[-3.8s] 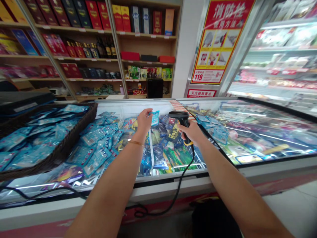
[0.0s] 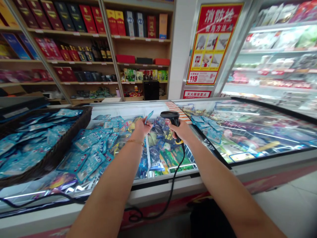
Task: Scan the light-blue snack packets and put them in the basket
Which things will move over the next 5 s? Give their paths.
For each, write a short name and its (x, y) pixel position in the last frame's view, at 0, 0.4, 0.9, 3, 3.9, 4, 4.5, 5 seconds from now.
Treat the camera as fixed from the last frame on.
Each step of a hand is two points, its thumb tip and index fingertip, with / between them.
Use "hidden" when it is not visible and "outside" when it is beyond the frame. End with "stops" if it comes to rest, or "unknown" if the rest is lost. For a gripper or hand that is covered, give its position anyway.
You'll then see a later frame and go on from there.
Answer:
black corded barcode scanner: (173, 120) (172, 121) (172, 120) (204, 118) (180, 120) (180, 120) (179, 121) (176, 121)
left hand: (144, 114)/(145, 117) (143, 114)/(147, 117) (145, 114)/(146, 115) (159, 114)/(154, 112) (114, 125)/(112, 118) (119, 121)/(117, 118) (154, 115)/(152, 116) (153, 116)/(150, 116)
right hand: (167, 126)/(172, 125) (166, 127)/(171, 126) (167, 127)/(171, 126) (197, 123)/(203, 123) (174, 125)/(179, 126) (173, 126)/(179, 126) (173, 127)/(179, 127) (171, 129)/(176, 129)

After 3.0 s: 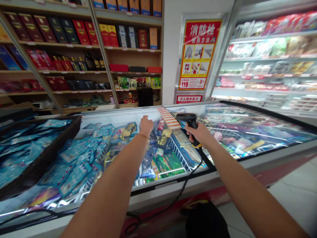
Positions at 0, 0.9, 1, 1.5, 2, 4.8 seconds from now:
black corded barcode scanner: (190, 123) (168, 126) (168, 126) (167, 126) (164, 127) (167, 128)
left hand: (149, 120)/(144, 118) (105, 133)/(103, 126) (109, 129)/(108, 126) (145, 121)/(142, 123) (143, 122)/(140, 123) (139, 122)/(136, 123)
right hand: (184, 128)/(189, 127) (162, 131)/(167, 131) (162, 131)/(167, 132) (162, 132)/(167, 132) (160, 135)/(164, 134) (162, 135)/(168, 134)

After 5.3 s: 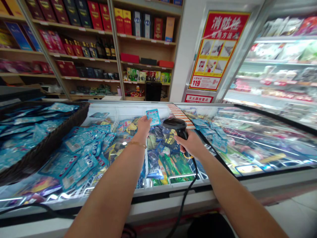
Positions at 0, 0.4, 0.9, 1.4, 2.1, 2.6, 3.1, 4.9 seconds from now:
black corded barcode scanner: (178, 128) (178, 128) (190, 125) (235, 127) (179, 117) (182, 123) (185, 123) (190, 122)
light-blue snack packet: (153, 118) (153, 118) (159, 118) (201, 123) hidden hidden hidden hidden
light-blue snack packet: hidden hidden hidden hidden hidden (125, 121) (149, 121) (152, 112)
left hand: (154, 118)/(152, 117) (155, 119)/(153, 118) (160, 118)/(157, 116) (203, 117)/(199, 114) unknown
right hand: (173, 138)/(177, 137) (173, 138)/(177, 137) (184, 133)/(190, 133) (225, 132)/(231, 133) (173, 125)/(179, 125) (176, 129)/(181, 130) (177, 129)/(182, 130) (183, 130)/(189, 130)

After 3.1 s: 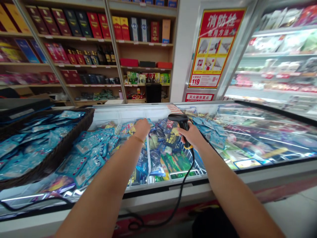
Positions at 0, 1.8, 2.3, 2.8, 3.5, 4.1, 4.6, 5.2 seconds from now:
black corded barcode scanner: (182, 123) (186, 122) (230, 122) (195, 121) (178, 119) (173, 123) stops
light-blue snack packet: (149, 122) (152, 114) (199, 120) hidden hidden hidden hidden hidden
pile of light-blue snack packets: (89, 154) (89, 154) (89, 154) (89, 154) (91, 141) (103, 130) stops
left hand: (150, 126)/(148, 125) (153, 118)/(151, 118) (197, 119)/(196, 117) (165, 120)/(162, 117) (113, 154)/(105, 139) (118, 128)/(106, 122) unknown
right hand: (175, 129)/(180, 129) (181, 129)/(186, 129) (219, 127)/(224, 127) (188, 128)/(193, 128) (172, 126)/(177, 126) (167, 128)/(173, 128) (168, 131)/(174, 130) (169, 130)/(174, 130)

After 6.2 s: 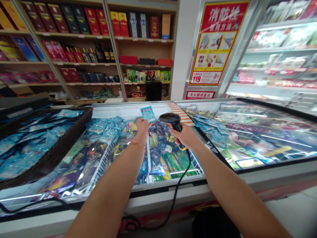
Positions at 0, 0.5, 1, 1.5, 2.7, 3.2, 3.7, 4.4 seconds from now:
black corded barcode scanner: (173, 122) (172, 124) (188, 120) (223, 120) (170, 123) (167, 124) (169, 123) (166, 125)
light-blue snack packet: (148, 114) (148, 115) (162, 116) (203, 120) hidden hidden hidden hidden
light-blue snack packet: hidden hidden hidden hidden (116, 125) hidden hidden (146, 114)
left hand: (150, 119)/(146, 119) (149, 120)/(145, 119) (161, 119)/(160, 119) (205, 120)/(199, 119) (117, 130)/(111, 123) unknown
right hand: (170, 131)/(174, 130) (169, 133)/(172, 132) (182, 128)/(186, 127) (214, 126)/(219, 126) (164, 129)/(169, 129) (162, 131)/(166, 130) (164, 129)/(166, 128) (162, 133)/(165, 132)

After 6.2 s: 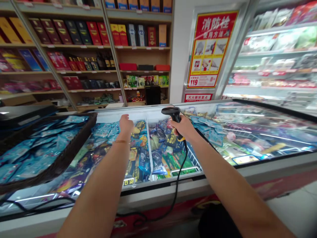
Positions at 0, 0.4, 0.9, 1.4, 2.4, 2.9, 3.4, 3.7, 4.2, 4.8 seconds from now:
black corded barcode scanner: (174, 116) (169, 125) (168, 126) (164, 128) (167, 126) (221, 124) (211, 124) (175, 121) (170, 124) (169, 126)
light-blue snack packet: hidden hidden (117, 118) (141, 123) (147, 123) (198, 128) hidden hidden hidden hidden
left hand: (133, 120)/(130, 115) (109, 132)/(104, 129) (114, 120)/(114, 117) (143, 125)/(138, 123) (149, 126)/(145, 123) (199, 131)/(193, 125) (188, 127)/(183, 123) (136, 124)/(133, 119) (123, 129)/(119, 127) (135, 118)/(133, 120)
right hand: (168, 122)/(172, 121) (164, 131)/(168, 130) (164, 132)/(167, 131) (162, 135)/(165, 135) (165, 135)/(168, 134) (213, 130)/(219, 130) (204, 129)/(209, 130) (170, 126)/(174, 126) (166, 130)/(169, 130) (164, 132)/(169, 131)

